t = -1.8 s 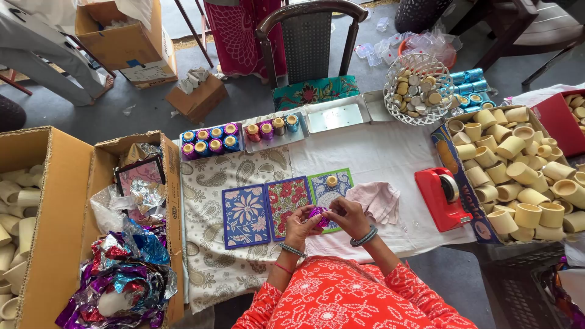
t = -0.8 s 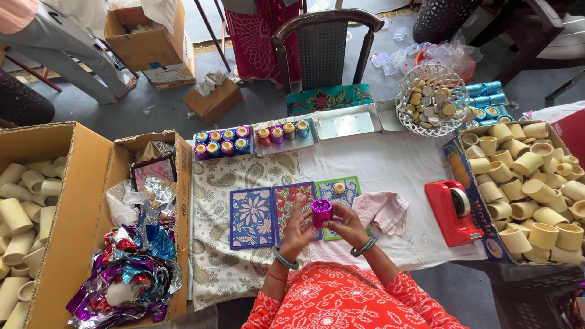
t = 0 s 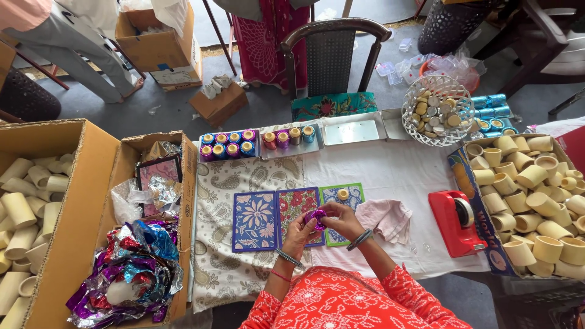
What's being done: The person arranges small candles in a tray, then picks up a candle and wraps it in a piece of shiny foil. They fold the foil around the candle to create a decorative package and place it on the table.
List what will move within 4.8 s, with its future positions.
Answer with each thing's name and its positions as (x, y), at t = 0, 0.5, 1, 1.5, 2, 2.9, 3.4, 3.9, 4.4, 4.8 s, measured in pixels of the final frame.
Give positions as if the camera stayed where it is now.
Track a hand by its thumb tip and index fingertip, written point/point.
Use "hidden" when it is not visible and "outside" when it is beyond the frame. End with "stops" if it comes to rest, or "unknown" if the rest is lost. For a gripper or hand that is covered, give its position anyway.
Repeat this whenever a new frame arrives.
purple foil-wrapped candle holder: (314, 219) (303, 214) (301, 213) (299, 217) (299, 221) (293, 216) (302, 215) (298, 212) (296, 204) (286, 156)
small gold tealight candle: (343, 195) (343, 195) (341, 194) (292, 210) (293, 215) (288, 209) (298, 211) (293, 208) (292, 201) (279, 151)
left hand: (314, 219)/(316, 213) (298, 213)/(301, 209) (294, 212)/(299, 208) (290, 210)/(299, 210) (289, 212)/(298, 213) (281, 208)/(294, 208) (284, 211)/(295, 214) (287, 210)/(295, 208) (278, 207)/(288, 204) (272, 224)/(278, 226)
right hand: (321, 219)/(318, 208) (349, 195)/(353, 189) (342, 198)/(342, 192) (300, 218)/(298, 202) (301, 223)/(299, 210) (302, 218)/(303, 199) (302, 225)/(303, 193) (298, 228)/(299, 194) (294, 213)/(296, 191) (284, 163)/(285, 144)

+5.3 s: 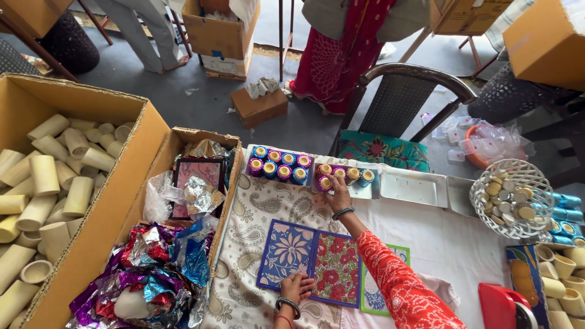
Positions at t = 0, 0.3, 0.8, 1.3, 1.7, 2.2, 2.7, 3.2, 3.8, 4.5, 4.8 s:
right hand: (322, 192)/(327, 173) (325, 194)/(327, 175) (324, 194)/(327, 174) (324, 196)/(327, 176) (323, 197)/(326, 176) (323, 197)/(327, 180) (320, 188)/(327, 173) (320, 195)/(323, 178) (322, 197)/(324, 179) (332, 241)/(335, 233) (354, 256)/(356, 251)

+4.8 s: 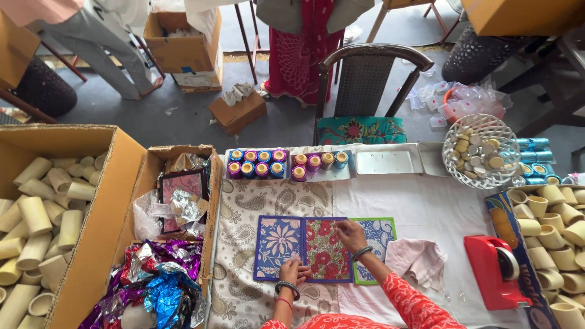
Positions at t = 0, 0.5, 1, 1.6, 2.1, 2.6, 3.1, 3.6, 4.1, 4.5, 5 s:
left hand: (298, 256)/(302, 260) (305, 199)/(287, 188) (307, 177)/(289, 160) (303, 174)/(287, 160) (304, 179)/(294, 167) (304, 181)/(294, 166) (301, 179)/(298, 165) (303, 182)/(293, 165) (303, 181)/(295, 165) (303, 177)/(291, 161) (301, 178)/(297, 169)
right hand: (336, 228)/(337, 224) (349, 226)/(349, 221) (311, 160)/(302, 147) (364, 162)/(368, 153) (354, 188)/(357, 179) (298, 161)/(290, 156) (298, 163)/(288, 153) (295, 159)/(294, 157) (301, 159)/(299, 154) (303, 174)/(303, 163) (302, 174)/(305, 169)

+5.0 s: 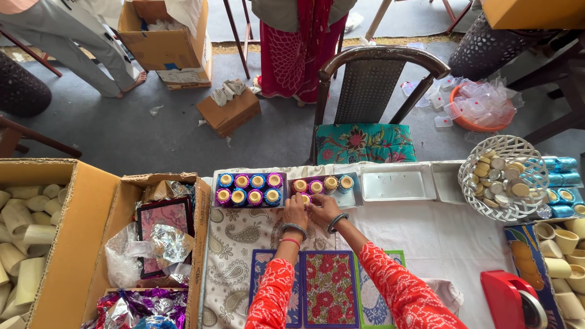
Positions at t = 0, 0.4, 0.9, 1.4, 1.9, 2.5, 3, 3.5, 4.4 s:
purple foil-wrapped candle holder: (303, 200) (303, 201) (304, 200) (307, 199) (309, 203) (300, 204) (297, 206) (297, 205) (298, 215)
small gold tealight candle: (304, 198) (303, 199) (304, 198) (307, 196) (310, 201) (300, 202) (298, 203) (297, 203) (297, 212)
pale pink cloth: (443, 294) (443, 294) (443, 294) (443, 294) (443, 294) (443, 294) (443, 294) (443, 294) (430, 304)
left hand: (305, 207)/(301, 197) (310, 213)/(294, 190) (307, 209)/(297, 191) (297, 223)/(284, 206) (293, 311)/(286, 297) (283, 325)/(277, 314) (278, 322)/(274, 313) (276, 314)/(275, 311) (272, 315)/(270, 314)
right hand: (306, 203)/(310, 196) (307, 204)/(311, 195) (305, 192)/(309, 192) (323, 195)/(324, 199) (306, 211)/(320, 203) (294, 208)/(309, 199) (296, 212)/(309, 195) (294, 209)/(303, 192) (394, 303)/(407, 281)

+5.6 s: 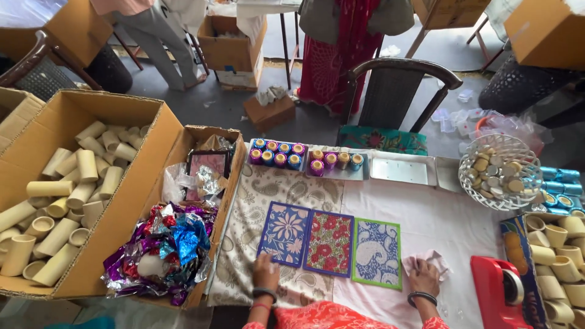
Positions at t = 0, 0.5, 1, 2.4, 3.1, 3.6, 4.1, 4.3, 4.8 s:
pale pink cloth: (426, 266) (422, 260) (439, 262) (444, 272) (386, 237) (332, 229) (326, 241) (324, 241) (322, 234)
bamboo candle cup: hidden hidden hidden (389, 237) (332, 231) (317, 224) (313, 241) (310, 239) (318, 244)
left hand: (277, 264)/(272, 255) (294, 275)/(290, 263) (315, 268)/(312, 265) (375, 249)/(368, 230) (343, 237)/(335, 222) (322, 231)/(318, 217) (319, 239)/(321, 230) (303, 225)/(314, 232) (309, 225)/(320, 232)
right hand: (414, 268)/(418, 259) (407, 263)/(412, 254) (415, 272)/(424, 257) (385, 244)/(393, 230) (383, 240)/(384, 234) (325, 229)/(328, 223) (326, 240)/(328, 236) (322, 257)/(322, 245) (330, 243)/(322, 227)

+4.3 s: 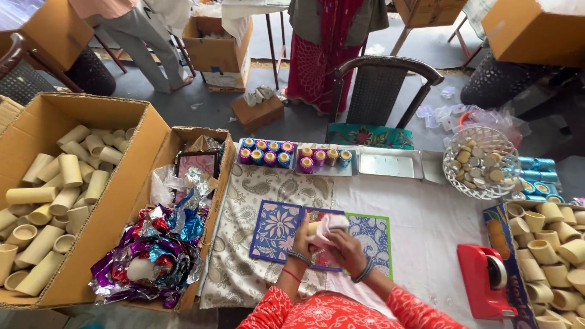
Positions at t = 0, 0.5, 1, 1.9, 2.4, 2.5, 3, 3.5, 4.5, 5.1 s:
pale pink cloth: (329, 228) (326, 223) (336, 228) (324, 229) (337, 235) (342, 230) (333, 225) (337, 219) (338, 245) (340, 246)
bamboo candle cup: (313, 228) (321, 234) (324, 228) (309, 226) (324, 225) (325, 222) (323, 214) (330, 226) stops
left hand: (305, 215)/(317, 223) (311, 215)/(322, 222) (317, 214)/(325, 223) (301, 215)/(317, 216) (325, 221)/(320, 215) (334, 229)/(329, 215) (314, 218)/(327, 213) (325, 219)/(334, 215) (320, 217)/(334, 231) (323, 219)/(326, 221)
right hand: (327, 245)/(326, 233) (333, 231)/(325, 217) (334, 228)/(332, 217) (321, 250)/(319, 228) (335, 220)/(334, 219) (343, 216)/(341, 213) (329, 221)/(340, 204) (342, 221)/(336, 217) (333, 246)/(334, 234) (333, 235)/(335, 227)

